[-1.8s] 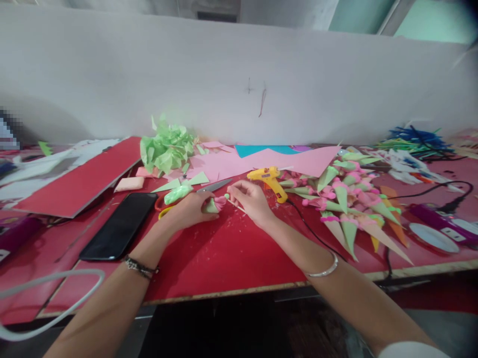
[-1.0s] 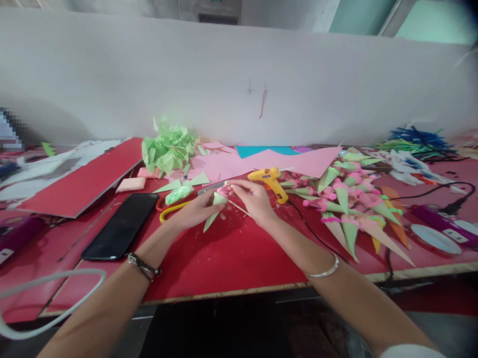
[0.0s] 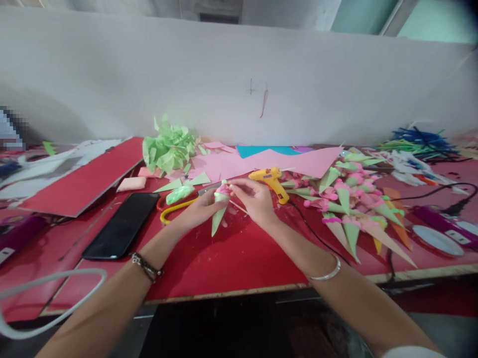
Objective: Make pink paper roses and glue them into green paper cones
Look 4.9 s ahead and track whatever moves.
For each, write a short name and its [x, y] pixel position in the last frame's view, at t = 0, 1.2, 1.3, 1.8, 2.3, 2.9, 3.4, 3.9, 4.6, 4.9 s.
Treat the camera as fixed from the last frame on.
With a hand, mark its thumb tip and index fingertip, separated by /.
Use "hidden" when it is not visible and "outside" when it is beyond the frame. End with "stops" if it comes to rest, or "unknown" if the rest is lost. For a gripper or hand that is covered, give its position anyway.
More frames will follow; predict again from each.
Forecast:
green paper cone with pink top: [220, 206] [220, 202] [220, 204] [223, 223] stops
bag of light green clay: [180, 194] [180, 194] [180, 194] [171, 197] [182, 188] [209, 197] [215, 198] [210, 200] [190, 193] [181, 191]
left hand: [230, 200]/[231, 190] [229, 204]/[226, 186] [230, 204]/[228, 190] [219, 197]/[209, 198] [191, 194]/[179, 192] [215, 199]/[206, 189] [215, 199]/[207, 191] [208, 198]/[206, 195] [207, 192]/[204, 178] [224, 210]/[221, 197]
right hand: [233, 187]/[228, 184] [227, 192]/[227, 195] [227, 191]/[226, 195] [231, 194]/[229, 195] [231, 194]/[229, 194] [222, 201]/[215, 197] [223, 205]/[218, 200] [217, 212]/[215, 211] [224, 196]/[228, 195] [231, 189]/[224, 187]

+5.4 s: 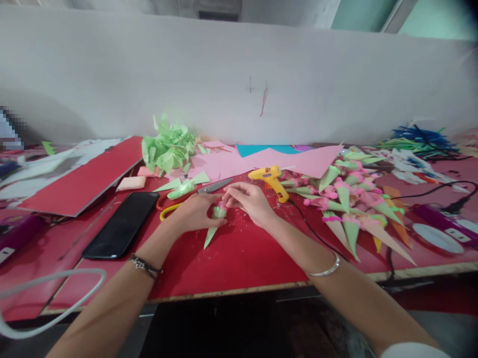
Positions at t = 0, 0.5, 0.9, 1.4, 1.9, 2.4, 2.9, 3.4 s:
green paper cone with pink top: [216, 219] [216, 199] [210, 189] [213, 192] [218, 200] [223, 201] stops
left hand: [225, 221]/[225, 202] [220, 204]/[222, 193] [217, 193]/[213, 186] [222, 193]/[224, 191] [224, 195]/[225, 186] [227, 197]/[226, 184] stops

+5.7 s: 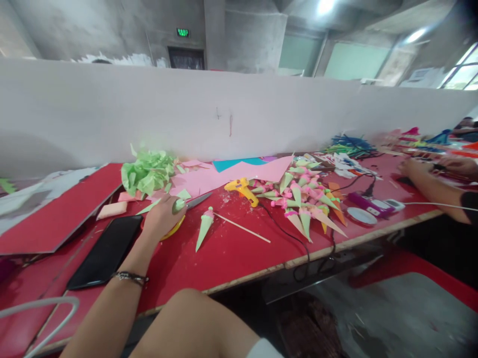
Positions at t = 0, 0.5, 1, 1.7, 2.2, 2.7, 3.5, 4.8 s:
green paper cone with pink top: [205, 226] [205, 226] [205, 226] [205, 226] [205, 226] [202, 213] [191, 208] [193, 212]
bag of light green clay: [180, 203] [183, 205] [185, 208] [187, 209] [164, 211] stops
left hand: [186, 206]/[181, 203] [192, 208]/[184, 206] [195, 209]/[192, 202] [197, 213]/[190, 206] [203, 214]/[199, 204] [208, 217]/[206, 212] [202, 207]/[200, 206] [212, 214]/[208, 204]

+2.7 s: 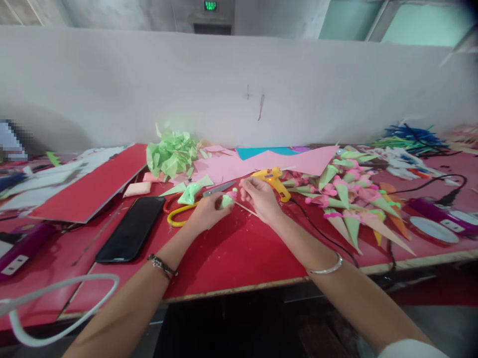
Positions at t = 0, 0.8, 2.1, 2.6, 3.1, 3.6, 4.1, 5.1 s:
green paper cone with pink top: [227, 201] [219, 194] [226, 199] [227, 202] [234, 217] stops
bag of light green clay: [189, 195] [189, 195] [189, 195] [189, 195] [192, 189] [215, 192] stops
left hand: [233, 205]/[230, 200] [229, 194]/[225, 193] [239, 203]/[233, 191] [237, 206]/[235, 197] [200, 193]/[191, 184] [220, 202]/[220, 185] [219, 200]/[221, 193] [218, 200]/[219, 188]
right hand: [242, 180]/[242, 187] [239, 183]/[238, 185] [230, 193]/[229, 187] [229, 192]/[228, 186] [232, 194]/[230, 195] [226, 201]/[220, 194] [225, 202]/[220, 201] [223, 202]/[220, 202]

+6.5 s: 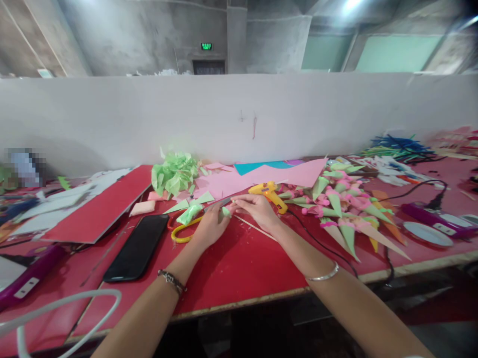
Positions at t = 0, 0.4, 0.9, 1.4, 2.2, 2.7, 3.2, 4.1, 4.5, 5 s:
green paper cone with pink top: [227, 210] [219, 208] [215, 211] [223, 213] [222, 214] [224, 208] [229, 207] [221, 210] [211, 216] [206, 220]
left hand: [227, 217]/[227, 205] [217, 208]/[223, 213] [216, 207]/[223, 210] [228, 209]/[229, 206] [232, 212]/[225, 207] [230, 213]/[222, 204] [228, 215]/[221, 204] [232, 218]/[223, 198] [228, 222]/[234, 217] [223, 218]/[232, 216]
right hand: [236, 201]/[232, 200] [237, 198]/[232, 197] [239, 197]/[232, 199] [233, 203]/[232, 203] [232, 206]/[231, 205] [227, 207]/[229, 206] [227, 205]/[231, 204] [225, 211]/[223, 202] [221, 222]/[218, 205] [213, 222]/[208, 215]

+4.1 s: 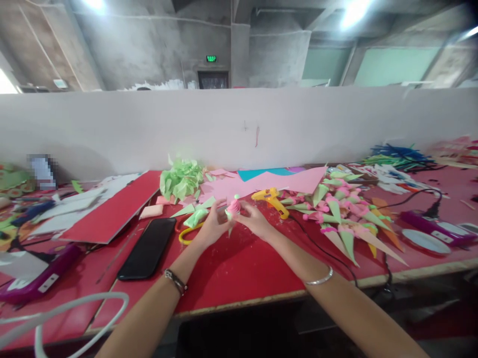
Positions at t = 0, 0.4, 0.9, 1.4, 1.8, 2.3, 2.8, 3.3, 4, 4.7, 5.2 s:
green paper cone with pink top: [232, 213] [229, 215] [228, 218] [232, 223] [232, 214] [230, 203] [235, 205] [230, 202] [235, 229] [241, 210] [243, 198]
left hand: [237, 222]/[228, 203] [233, 226]/[239, 221] [228, 222]/[236, 220] [229, 220]/[235, 221] [230, 220]/[237, 225] [236, 221]/[234, 232] [236, 232]/[234, 238] [240, 223]/[239, 240] [232, 230]/[230, 234] [230, 222]/[227, 229] [236, 225]/[233, 225]
right hand: [231, 215]/[229, 206] [227, 225]/[224, 209] [220, 225]/[216, 219] [219, 229]/[221, 224] [220, 230]/[222, 203] [227, 216]/[223, 215] [237, 224]/[224, 223] [232, 219]/[227, 220] [233, 236]/[226, 231] [229, 221]/[223, 220] [238, 213]/[233, 213]

